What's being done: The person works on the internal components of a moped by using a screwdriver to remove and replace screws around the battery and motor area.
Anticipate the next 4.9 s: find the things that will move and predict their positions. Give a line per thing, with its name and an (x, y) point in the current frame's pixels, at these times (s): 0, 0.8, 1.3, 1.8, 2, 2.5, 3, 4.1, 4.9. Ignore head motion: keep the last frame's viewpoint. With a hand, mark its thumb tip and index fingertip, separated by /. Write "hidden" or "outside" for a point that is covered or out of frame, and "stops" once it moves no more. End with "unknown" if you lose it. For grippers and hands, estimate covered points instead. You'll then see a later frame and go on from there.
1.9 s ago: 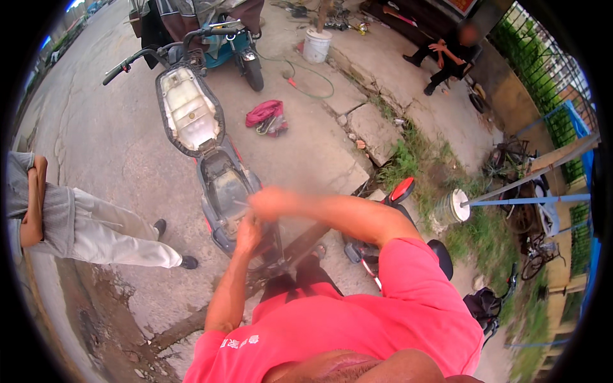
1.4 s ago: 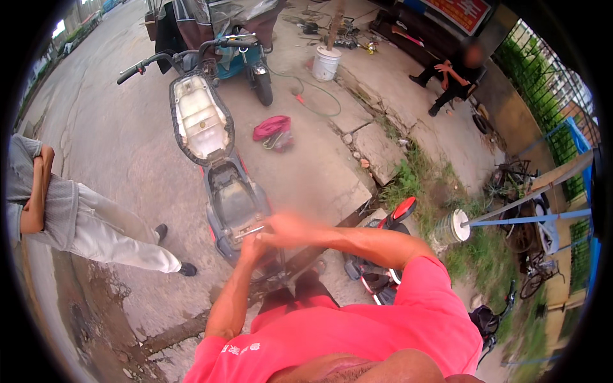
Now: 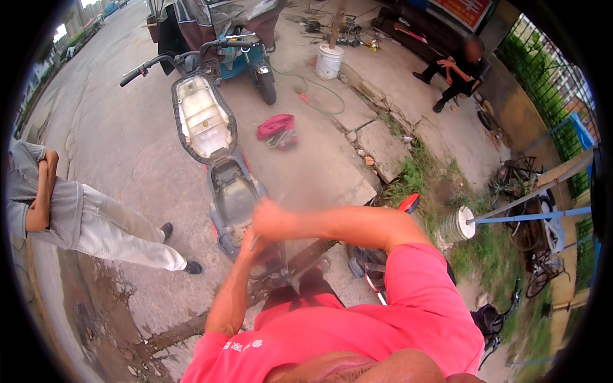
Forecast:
metal T-handle wrench: (262, 227) (278, 232) (283, 219) (282, 217) (277, 223) (272, 226) (266, 228) (271, 219) (271, 221)
right hand: (266, 234)/(263, 226) (281, 228)/(281, 226) (280, 213)/(294, 225) (276, 228)/(269, 224) (271, 239)/(279, 232) (283, 226)/(289, 224) (272, 241)/(278, 231) (278, 209)/(281, 232) (267, 227)/(278, 226)

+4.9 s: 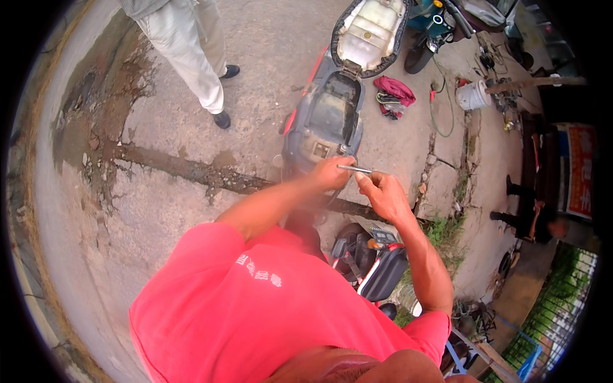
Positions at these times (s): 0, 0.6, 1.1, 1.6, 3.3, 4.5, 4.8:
metal T-handle wrench: (355, 169) (348, 158) (366, 174) (356, 161) hidden (345, 166) (339, 167)
left hand: (352, 169)/(351, 166) (356, 170)/(356, 164) (351, 171)/(348, 166) (353, 170)/(356, 165) (328, 167)/(325, 161) (341, 168)/(338, 163) (342, 173)/(340, 166)
right hand: (359, 176)/(362, 182) (366, 171)/(365, 165) (365, 165)/(347, 181) (356, 172)/(355, 173) (338, 164)/(340, 158) (487, 340)/(530, 343) (395, 214)/(392, 197)

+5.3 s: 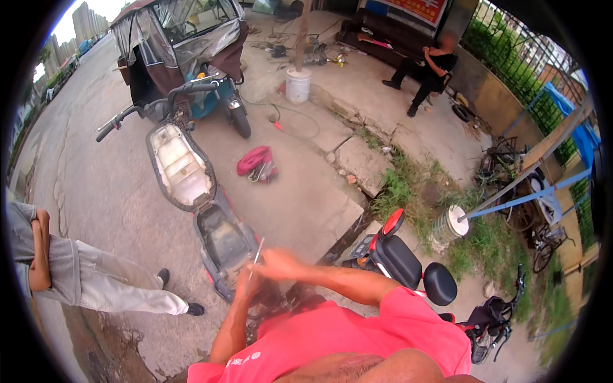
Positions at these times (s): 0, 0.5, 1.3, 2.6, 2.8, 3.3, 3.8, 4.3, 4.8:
left hand: (258, 266)/(261, 268) (260, 268)/(258, 265) (257, 266)/(260, 265) (258, 258)/(259, 254) (255, 256)/(258, 251) (261, 264)/(258, 257) (256, 259)/(256, 255) (260, 263)/(259, 256) (250, 258)/(251, 253)
right hand: (252, 266)/(266, 263) (251, 260)/(265, 258) (267, 259)/(276, 254) (242, 253)/(241, 250) (234, 259)/(231, 255) (249, 262)/(248, 259) (256, 256)/(263, 247) (246, 253)/(230, 253) (244, 254)/(230, 253)

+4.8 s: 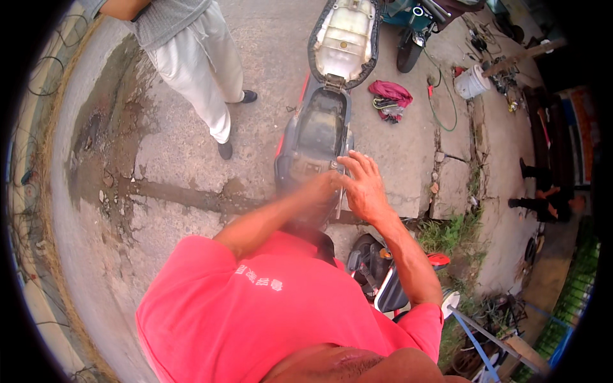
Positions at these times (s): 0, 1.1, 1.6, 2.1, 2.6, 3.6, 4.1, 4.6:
metal T-handle wrench: (342, 184) (343, 172) (343, 165) (331, 165) (341, 172) (313, 160) (284, 156) (278, 154)
left hand: (343, 184)/(344, 179) (342, 185)/(341, 178) (342, 185)/(345, 180) (339, 183)/(339, 179) (343, 180)/(343, 177) (325, 165)/(326, 169) (293, 158)/(294, 159) (286, 157)/(284, 159)
right hand: (350, 184)/(340, 171) (347, 169)/(340, 153) (348, 178)/(343, 160) (347, 185)/(344, 169) (362, 174)/(372, 156) (341, 194)/(354, 189) (314, 198)/(319, 189) (310, 192)/(312, 189)

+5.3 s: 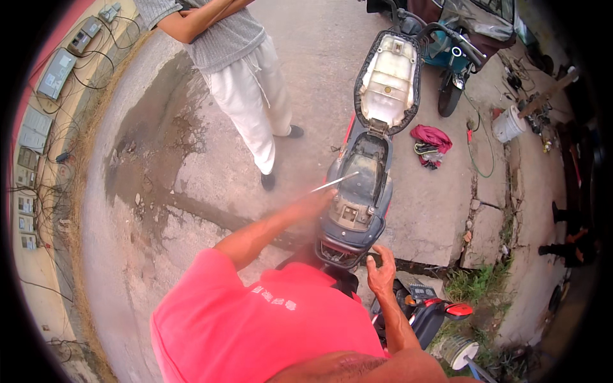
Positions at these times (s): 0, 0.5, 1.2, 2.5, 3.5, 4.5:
metal T-handle wrench: (330, 184) (320, 186) (324, 193) (325, 192) (336, 207) (334, 211)
left hand: (336, 192)/(331, 197) (332, 194)/(331, 193) (331, 200)/(331, 198) (335, 202)/(333, 200) (336, 208)/(335, 203) (329, 206)/(339, 196)
right hand: (371, 258)/(375, 249) (382, 340)/(382, 340) (339, 363)/(337, 363) (353, 353)/(352, 349) (349, 227)/(364, 210) (342, 215)/(345, 213)

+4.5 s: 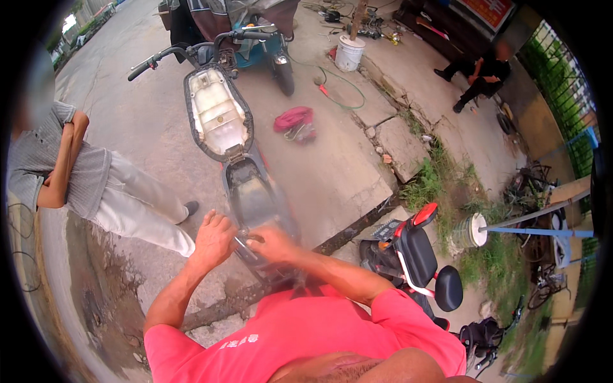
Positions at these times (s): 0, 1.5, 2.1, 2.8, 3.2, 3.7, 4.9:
metal T-handle wrench: (241, 244) (226, 227) (223, 226) (241, 225) (227, 211) (239, 248) (233, 241)
left hand: (234, 244)/(234, 231) (212, 230)/(223, 219) (225, 233)/(217, 219) (241, 233)/(242, 220) (245, 239)/(239, 230) (226, 221)/(241, 239) (223, 224)/(236, 236)
right hand: (249, 242)/(253, 238) (266, 244)/(267, 242) (268, 245)/(273, 243) (268, 245)/(270, 242) (268, 246)/(271, 245) (266, 245)/(269, 244) (272, 242)/(274, 241)

